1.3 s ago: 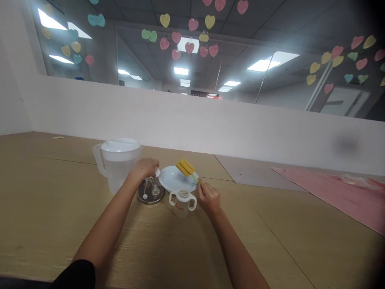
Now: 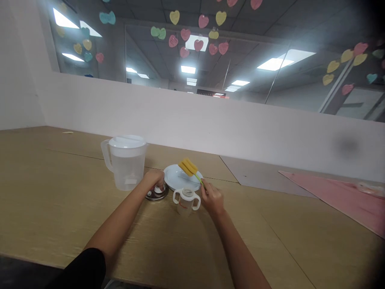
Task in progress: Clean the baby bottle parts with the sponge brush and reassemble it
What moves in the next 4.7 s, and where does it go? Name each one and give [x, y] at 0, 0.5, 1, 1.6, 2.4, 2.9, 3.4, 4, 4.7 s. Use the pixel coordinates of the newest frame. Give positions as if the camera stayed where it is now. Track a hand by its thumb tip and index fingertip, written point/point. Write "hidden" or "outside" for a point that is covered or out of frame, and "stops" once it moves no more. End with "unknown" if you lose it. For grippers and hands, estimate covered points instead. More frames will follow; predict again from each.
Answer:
yellow sponge brush with green handle: [197, 176] [197, 175] [199, 174] [204, 173] [199, 173] [193, 174] [196, 180] [198, 173] [206, 186]
clear baby bottle with white handles: [186, 202] [186, 202] [186, 201] [188, 194] [171, 156] [171, 156] [184, 167] [169, 154] [188, 170]
left hand: [162, 193]/[161, 188] [159, 189]/[162, 181] [184, 203]/[191, 189] [188, 201]/[194, 188] [175, 163]/[180, 153] [173, 159]/[183, 157] [186, 172]/[196, 172] [173, 158]/[182, 157] [194, 174]/[192, 152]
right hand: [203, 184]/[201, 178] [203, 184]/[201, 179] [205, 183]/[204, 178] [205, 182]/[204, 177] [201, 183]/[199, 176] [197, 182]/[196, 177] [197, 182]/[197, 179] [203, 183]/[203, 180] [210, 190]/[210, 194]

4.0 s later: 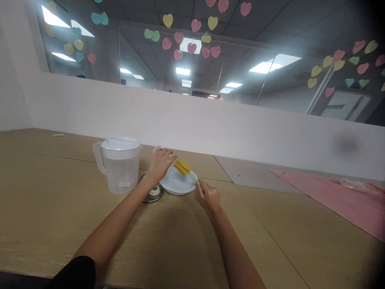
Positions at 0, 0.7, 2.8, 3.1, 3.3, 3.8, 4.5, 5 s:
yellow sponge brush with green handle: [191, 173] [201, 186] [198, 176] stops
clear baby bottle with white handles: [163, 156] [183, 171] [182, 202] stops
clear nipple with weighted straw: hidden hidden [144, 190] [154, 175] [161, 164] [172, 170] [179, 176] [182, 177]
thin wire straw brush: hidden hidden [189, 180] [188, 181] [199, 179] [181, 180] stops
left hand: [168, 159]/[177, 158] [188, 174]/[187, 153] [150, 186]/[150, 184] unknown
right hand: [198, 183]/[198, 181] [205, 190]/[205, 194] [198, 177]/[200, 182] [203, 174]/[206, 181] [213, 172]/[213, 179] [185, 204]/[183, 204] [189, 195]/[183, 186] [190, 194]/[184, 186]

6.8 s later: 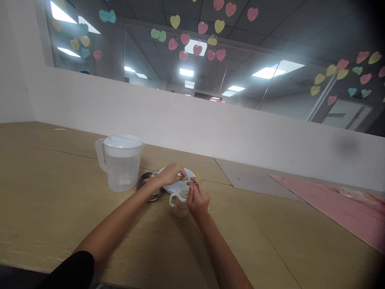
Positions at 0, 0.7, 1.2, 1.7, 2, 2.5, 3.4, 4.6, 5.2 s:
clear nipple with weighted straw: [182, 177] [184, 182] [185, 182] [189, 182] [187, 185] [185, 181] [183, 185] [187, 188] [182, 202]
left hand: [184, 178]/[188, 180] [181, 179]/[184, 181] [185, 178]/[187, 181] [189, 181]/[191, 183] [185, 180]/[186, 182] [184, 178]/[186, 179] [176, 182]/[176, 184] [185, 190]/[181, 191] [155, 185]/[157, 183]
right hand: [192, 187]/[186, 183] [192, 184]/[191, 187] [197, 182]/[194, 191] [193, 183]/[192, 189] [193, 184]/[194, 194] [198, 187]/[197, 198] [197, 181]/[198, 188] [197, 185]/[198, 189] [198, 184]/[197, 183]

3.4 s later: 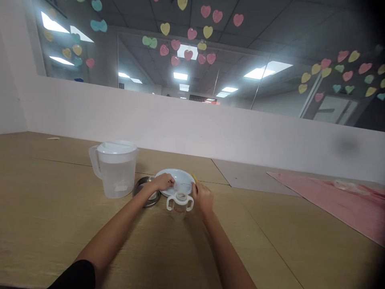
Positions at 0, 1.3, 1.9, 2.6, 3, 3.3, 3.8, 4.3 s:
white bottle collar ring: [152, 196] [152, 196] [152, 196] [152, 182] [189, 187] [191, 188] stops
clear nipple with weighted straw: [179, 187] [182, 190] [177, 204] stops
thin wire straw brush: [186, 184] hidden [182, 184] [175, 185] stops
left hand: [173, 185]/[173, 187] [181, 192]/[177, 193] [152, 189]/[153, 187] [152, 178]/[154, 175] [186, 185]/[187, 185] [192, 176]/[189, 179] [185, 189]/[191, 182] [193, 186]/[196, 181]
right hand: [194, 182]/[195, 189] [194, 187]/[195, 190] [195, 185]/[194, 184] [206, 178]/[205, 178] [184, 189]/[189, 175] [186, 188]/[194, 177] [186, 187]/[196, 175] [189, 186]/[195, 175]

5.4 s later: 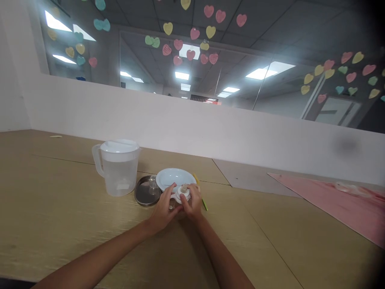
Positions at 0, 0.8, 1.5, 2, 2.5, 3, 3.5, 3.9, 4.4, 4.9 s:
clear dome bottle cap: [153, 184] [153, 184] [153, 184] [153, 184] [153, 184] [153, 184] [152, 183] [153, 186] [159, 177] [177, 185]
left hand: [181, 205]/[176, 183] [182, 204]/[176, 184] [182, 205]/[178, 184] [182, 205]/[178, 184] [180, 204]/[176, 183] [177, 203]/[176, 184] [155, 182]/[156, 174] [154, 186]/[153, 179] [162, 182]/[159, 171] [173, 196]/[171, 180]
right hand: [182, 193]/[182, 189] [190, 188]/[186, 198] [187, 189]/[184, 182] [182, 194]/[180, 181] [175, 192]/[179, 192] [175, 192]/[179, 191] [177, 192]/[179, 186] [178, 192]/[179, 188] [190, 191]/[185, 188] [179, 194]/[185, 180]

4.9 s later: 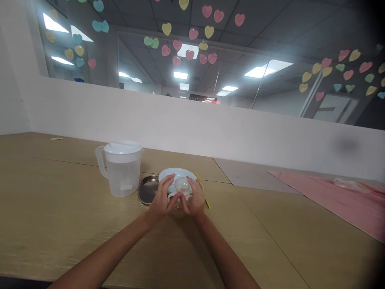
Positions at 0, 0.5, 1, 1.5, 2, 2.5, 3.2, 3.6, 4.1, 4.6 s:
clear dome bottle cap: [182, 185] [184, 187] [184, 188] [184, 188] [184, 188] [185, 189] [185, 189] [203, 175] [187, 182] hidden
left hand: [176, 195]/[174, 180] [179, 197]/[179, 182] [179, 195]/[179, 184] [180, 195]/[181, 185] [183, 205]/[179, 183] [184, 203]/[179, 184] [184, 204]/[183, 189] stops
right hand: [183, 194]/[188, 179] [184, 195]/[188, 183] [184, 196]/[188, 183] [185, 195]/[188, 183] [184, 195]/[189, 183] [186, 190]/[184, 185] [184, 191]/[185, 181] [197, 182]/[207, 171] [192, 183]/[194, 173] [188, 185]/[186, 184]

